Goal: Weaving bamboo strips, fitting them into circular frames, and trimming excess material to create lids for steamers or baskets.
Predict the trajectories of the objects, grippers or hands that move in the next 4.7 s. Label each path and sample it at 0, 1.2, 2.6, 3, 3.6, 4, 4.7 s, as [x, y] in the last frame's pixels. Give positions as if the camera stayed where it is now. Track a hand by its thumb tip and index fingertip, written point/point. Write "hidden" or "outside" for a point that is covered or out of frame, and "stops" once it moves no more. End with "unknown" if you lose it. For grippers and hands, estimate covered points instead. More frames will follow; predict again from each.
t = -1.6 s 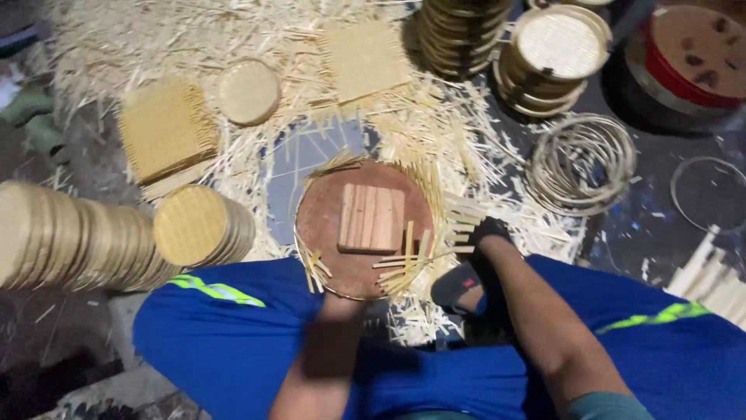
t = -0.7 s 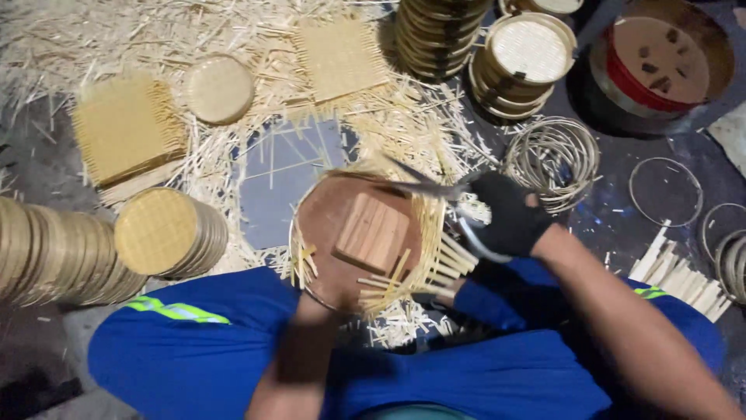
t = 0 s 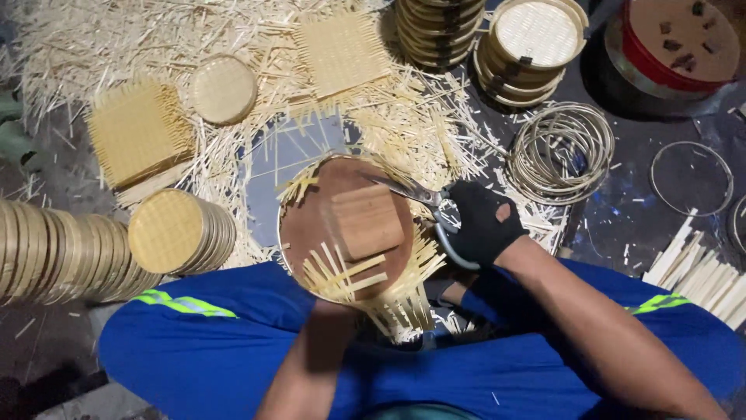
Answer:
right hand: [435, 223]/[452, 196] [454, 204]/[464, 194] [441, 220]/[453, 201] [451, 214]/[459, 199] [452, 208]/[462, 200] [454, 211]/[464, 200] [455, 214]/[464, 190]

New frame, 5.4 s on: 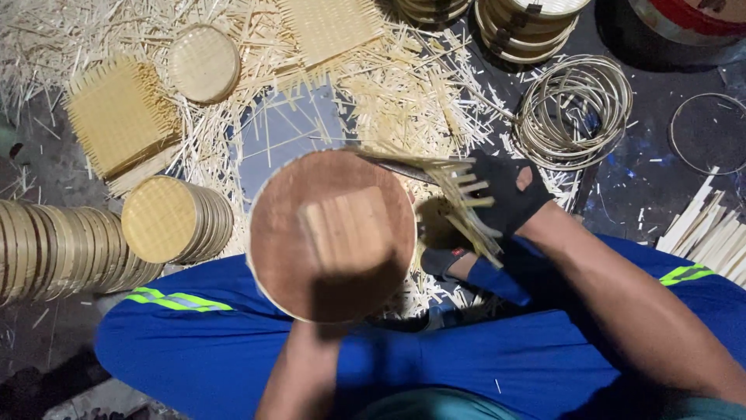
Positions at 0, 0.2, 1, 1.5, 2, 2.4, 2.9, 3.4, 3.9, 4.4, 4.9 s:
round wooden mold with block handle and woven bamboo lid: hidden hidden hidden hidden hidden hidden [375, 268] [360, 241] [375, 222] [407, 218] [416, 222]
large metal scissors with gray handles: [436, 173] [447, 174] [444, 172] [444, 177] [444, 177] [454, 177] [448, 183] [447, 182] [428, 173] [409, 164] [409, 164]
right hand: [467, 200]/[460, 175] [465, 200]/[470, 176] [458, 186]/[467, 159] [460, 187]/[468, 182] [459, 188]/[464, 153] [467, 184]/[477, 172] [464, 184]/[466, 153] [452, 198]/[460, 176] [421, 176]/[407, 177] [432, 182]/[423, 174] [456, 195]/[454, 194]

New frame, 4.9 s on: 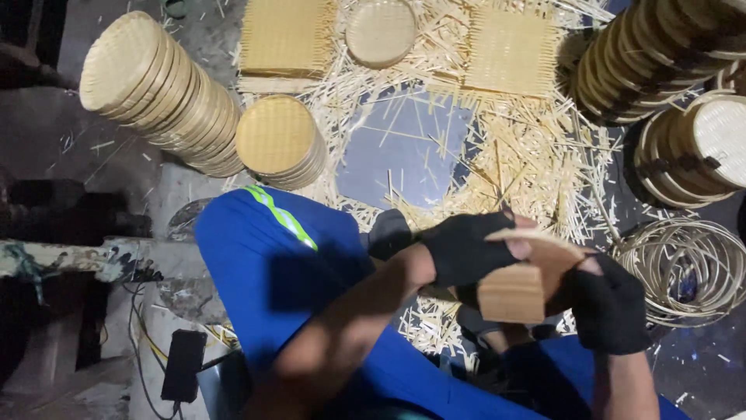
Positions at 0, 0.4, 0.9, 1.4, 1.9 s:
round wooden mold with block handle and woven bamboo lid: [527, 272] [527, 265] [530, 268] [530, 230] [535, 265]
left hand: [526, 246]/[531, 225] [516, 226]/[521, 220] [520, 233]/[527, 220] [486, 196]/[496, 183] [524, 227]/[532, 219]
right hand: [572, 271]/[569, 268] [576, 246]/[569, 235] [573, 258]/[563, 244] [601, 251]/[594, 237] [581, 253]/[567, 244]

